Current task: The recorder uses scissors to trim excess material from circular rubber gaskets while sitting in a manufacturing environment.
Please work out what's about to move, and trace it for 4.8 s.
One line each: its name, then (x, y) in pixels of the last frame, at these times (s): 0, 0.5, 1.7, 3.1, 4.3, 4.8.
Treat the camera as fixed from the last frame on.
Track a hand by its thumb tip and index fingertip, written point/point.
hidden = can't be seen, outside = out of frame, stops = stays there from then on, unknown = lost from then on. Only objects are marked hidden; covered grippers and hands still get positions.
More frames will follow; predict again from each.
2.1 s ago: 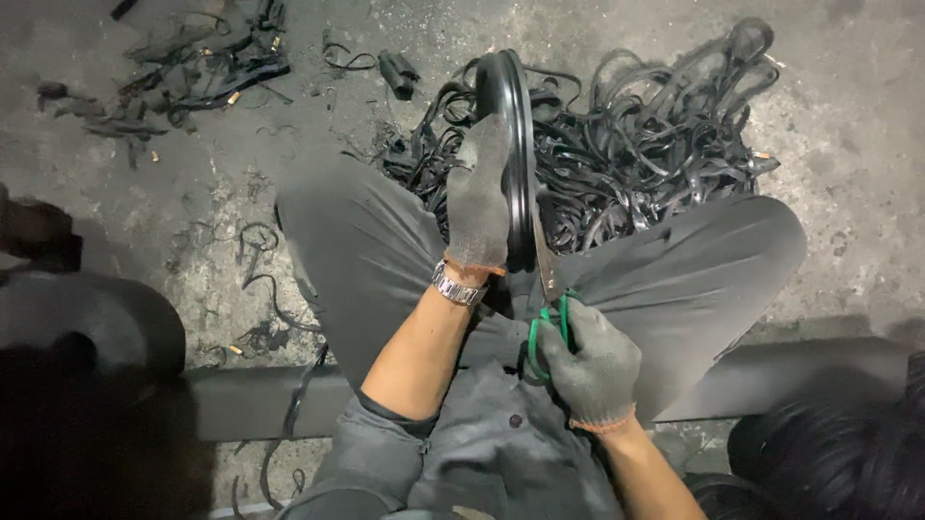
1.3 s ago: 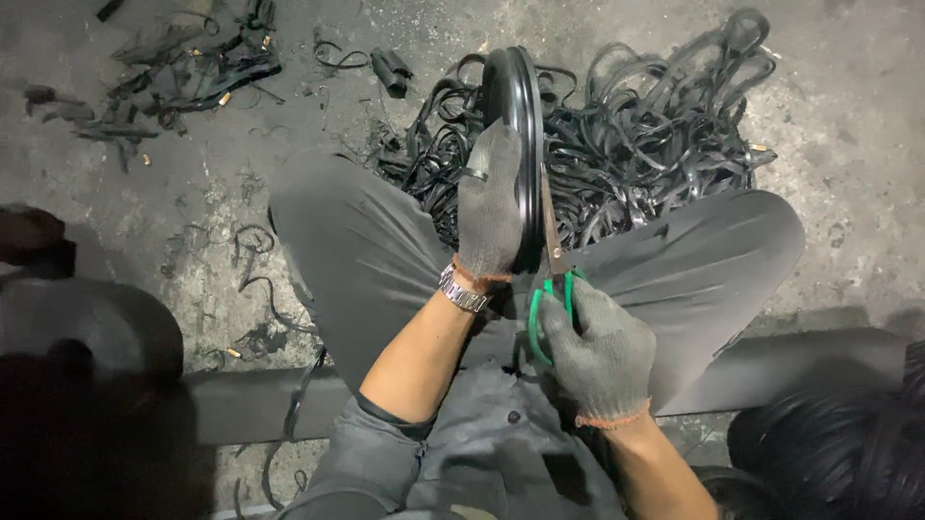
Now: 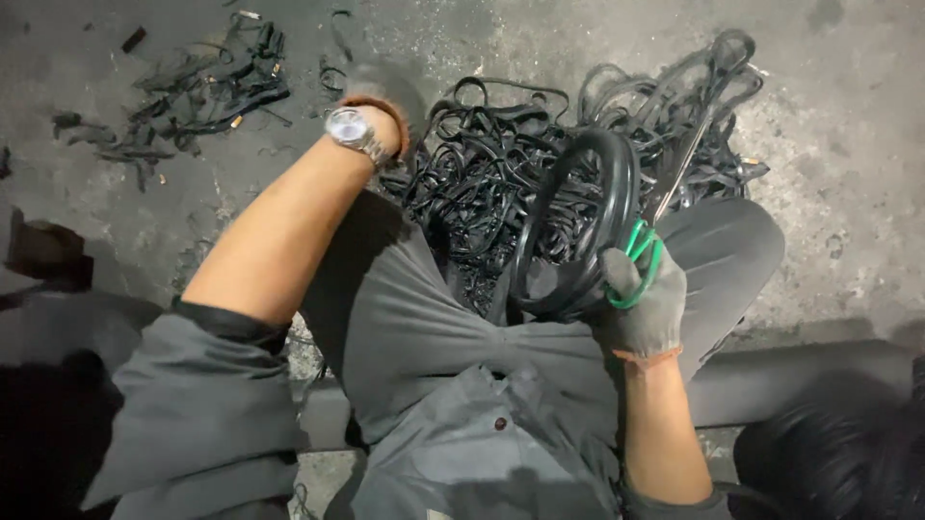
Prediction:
black rubber ring gasket: (581, 224) (518, 219) (492, 183) (517, 175) (484, 177) (505, 172)
green-handled scissors: (655, 217) (537, 273) (529, 288) (553, 250) (513, 282) (533, 247)
thin curly rubber trimming: (343, 43) (345, 85) stops
left hand: (420, 139)/(393, 126) (511, 163)/(527, 179) (475, 161)/(488, 144) (503, 177)/(519, 174) (466, 148)/(483, 148) (492, 162)/(508, 157)
right hand: (608, 250)/(609, 239) (510, 296)/(526, 269) (529, 319)/(539, 299) (553, 275)/(558, 264) (506, 315)/(522, 295) (527, 278)/(536, 266)

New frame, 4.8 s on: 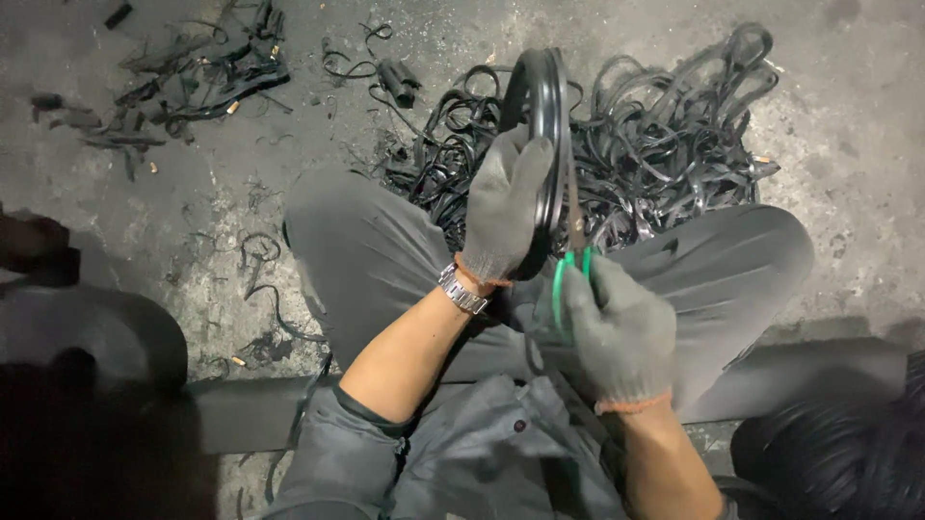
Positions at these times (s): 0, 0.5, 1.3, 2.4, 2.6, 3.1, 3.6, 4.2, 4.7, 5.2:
black rubber ring gasket: (551, 156) (530, 171) (525, 167) (545, 178) (542, 178) (522, 171) (535, 169) (555, 169) (535, 174) (521, 173)
green-handled scissors: (575, 238) (571, 272) (548, 274) (587, 247) (571, 268) (544, 284) (553, 265) (592, 223) (553, 286) (542, 283)
left hand: (539, 146)/(553, 140) (514, 130)/(531, 141) (510, 132)/(527, 136) (528, 147)/(546, 151) (526, 143)/(542, 147) (507, 131)/(529, 134) (520, 145)/(533, 144) (538, 168)/(546, 166) (516, 140)/(534, 139) (504, 135)/(518, 134)
right hand: (570, 272)/(577, 258) (569, 300)/(565, 286) (540, 308)/(552, 290) (589, 275)/(592, 265) (575, 297)/(578, 280) (534, 318)/(548, 298) (544, 295)/(557, 285) (593, 247)/(594, 245) (551, 318)/(559, 299) (535, 318)/(552, 298)

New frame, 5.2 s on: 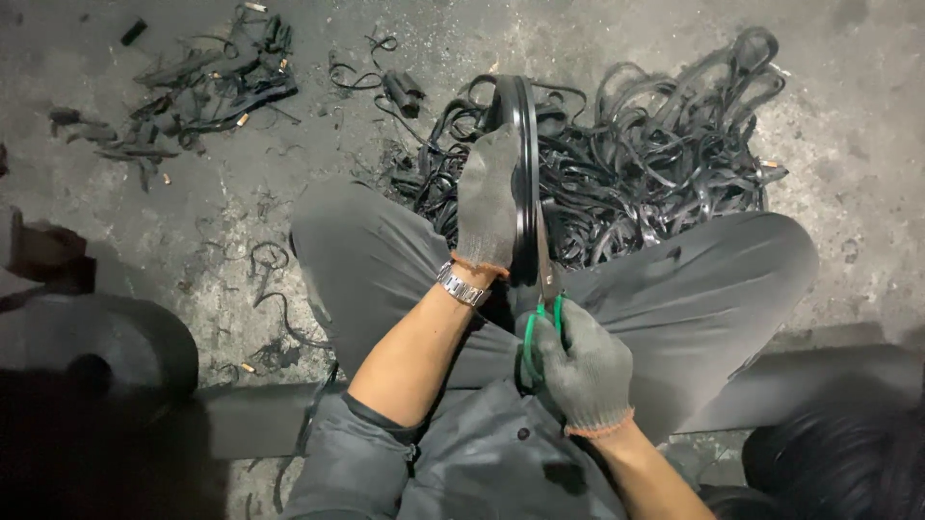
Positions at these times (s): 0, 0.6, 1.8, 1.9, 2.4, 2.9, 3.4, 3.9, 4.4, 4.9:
black rubber ring gasket: (525, 176) (536, 170) (540, 178) (540, 177) (526, 176) (539, 177) (549, 174) (537, 177) (527, 177) (540, 176)
green-handled scissors: (546, 286) (556, 265) (564, 277) (559, 289) (546, 285) (557, 261) (593, 235) (565, 292) (548, 280) (559, 264)
left hand: (508, 139)/(522, 138) (522, 145)/(536, 145) (524, 144)/(541, 143) (525, 140)/(540, 137) (510, 134)/(528, 142) (524, 148)/(535, 146) (533, 161)/(546, 164) (524, 135)/(536, 147) (510, 138)/(527, 150) (527, 154)/(538, 153)
right hand: (539, 321)/(556, 301) (547, 294)/(558, 285) (567, 303)/(560, 291) (556, 315)/(562, 296) (538, 320)/(553, 301) (549, 291)/(557, 285) (596, 256)/(580, 257) (566, 322)/(573, 303) (539, 317)/(554, 299) (549, 297)/(560, 281)

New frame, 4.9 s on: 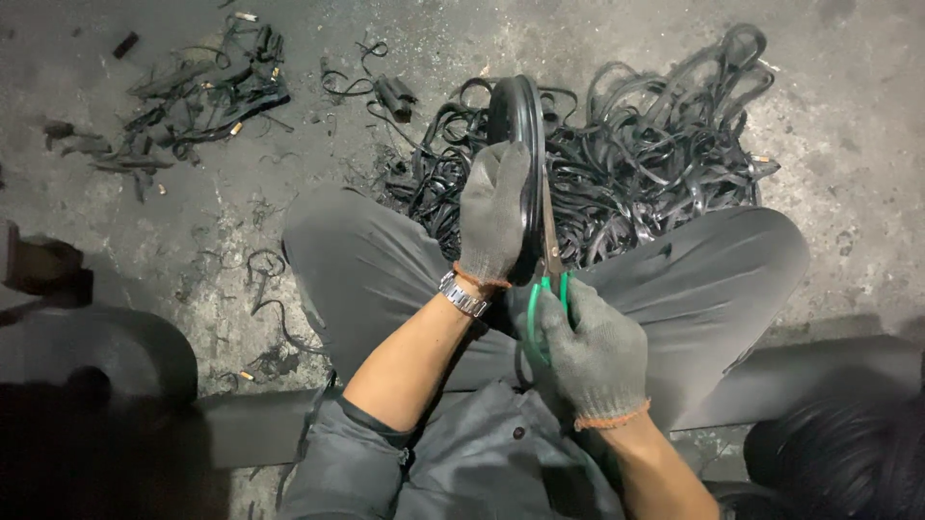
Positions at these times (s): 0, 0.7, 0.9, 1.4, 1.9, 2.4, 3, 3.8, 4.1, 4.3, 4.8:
black rubber ring gasket: (530, 176) (554, 173) (558, 174) (543, 184) (518, 177) (521, 177) (550, 180) (524, 180) stops
green-handled scissors: (552, 263) (581, 217) (604, 208) (578, 274) (546, 282) (546, 279) (583, 241) (573, 279) (562, 289) (553, 289) (552, 277)
left hand: (517, 154)/(528, 153) (550, 180)/(548, 178) (548, 182)/(551, 174) (530, 151)/(546, 167) (501, 135)/(515, 150) (506, 140)/(519, 148) (535, 167)/(543, 170) (509, 145)/(522, 149) stops
right hand: (542, 296)/(553, 280) (580, 238)/(587, 247) (604, 223)/(608, 227) (578, 301)/(578, 286) (540, 314)/(558, 296) (536, 310)/(553, 294) (578, 266)/(585, 260) (570, 308)/(575, 290) (561, 319)/(574, 300) (550, 324)/(565, 303) (540, 309)/(556, 292)

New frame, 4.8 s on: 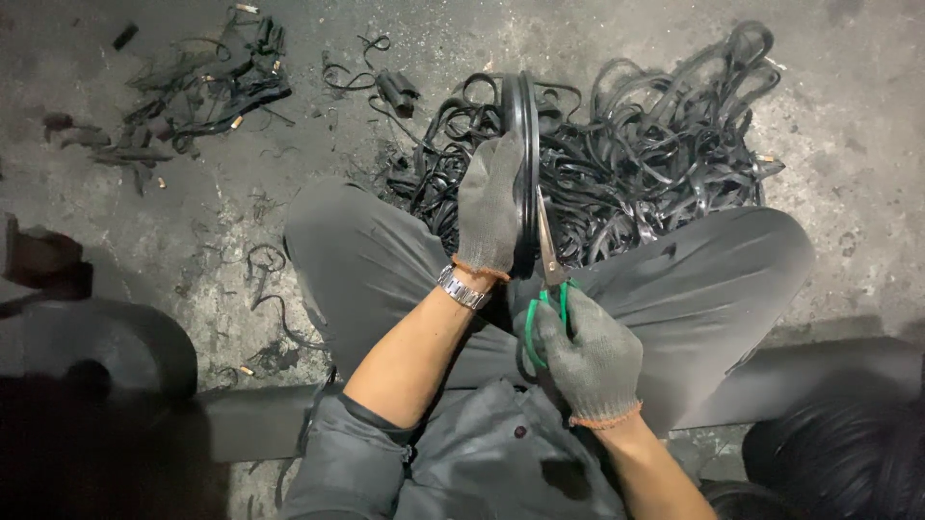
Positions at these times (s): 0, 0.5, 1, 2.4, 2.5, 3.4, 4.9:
black rubber ring gasket: (526, 173) (547, 178) (539, 178) (523, 170) (523, 170) (519, 166) (498, 166)
green-handled scissors: (552, 274) (570, 242) (595, 266) (547, 268) (546, 267) (549, 239) (535, 275)
left hand: (510, 141)/(524, 152) (536, 161)/(541, 171) (524, 153)/(540, 151) (509, 138)/(522, 140) (511, 144)/(525, 148) (512, 146)/(520, 144) (473, 125)/(493, 137)
right hand: (540, 306)/(556, 289) (569, 268)/(577, 253) (602, 288)/(590, 276) (537, 299)/(550, 287) (541, 296)/(552, 287) (545, 265)/(554, 268) (531, 308)/(540, 288)

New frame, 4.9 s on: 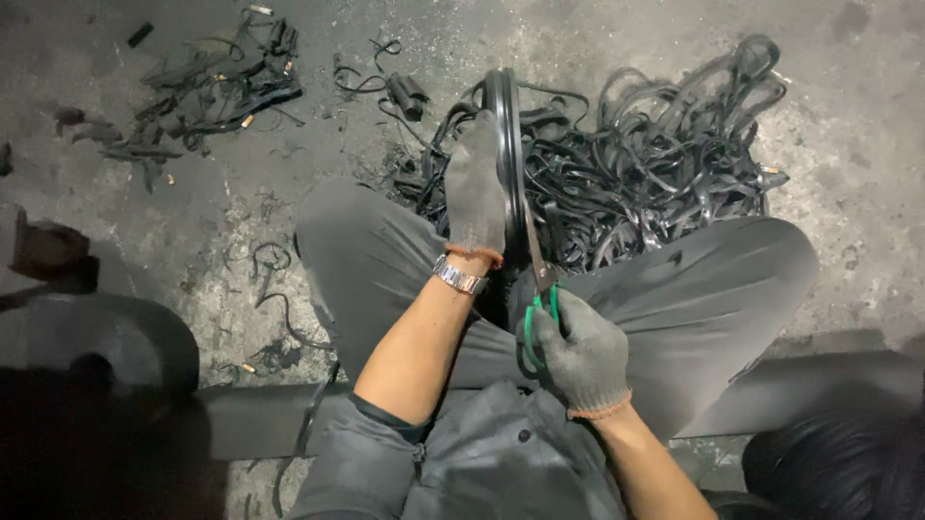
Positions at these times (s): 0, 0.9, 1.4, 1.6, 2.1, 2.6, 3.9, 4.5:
black rubber ring gasket: (509, 168) (539, 181) (547, 181) (542, 188) (518, 178) (524, 177) (537, 178) (636, 186)
green-handled scissors: (542, 277) (560, 255) (603, 237) (583, 269) (545, 285) (548, 278) (553, 266) (589, 158)
left hand: (485, 126)/(505, 139) (524, 151)/(540, 160) (527, 151)/(546, 155) (522, 146)/(539, 153) (501, 127)/(518, 141) (508, 137)/(523, 153) (523, 151)/(536, 164) (608, 235)/(602, 169)
right hand: (537, 310)/(547, 290) (553, 284)/(562, 280) (605, 258)/(583, 262) (584, 287)/(576, 276) (544, 317)/(546, 301) (539, 312)/(553, 294) (550, 294)/(558, 282) (597, 167)/(570, 174)

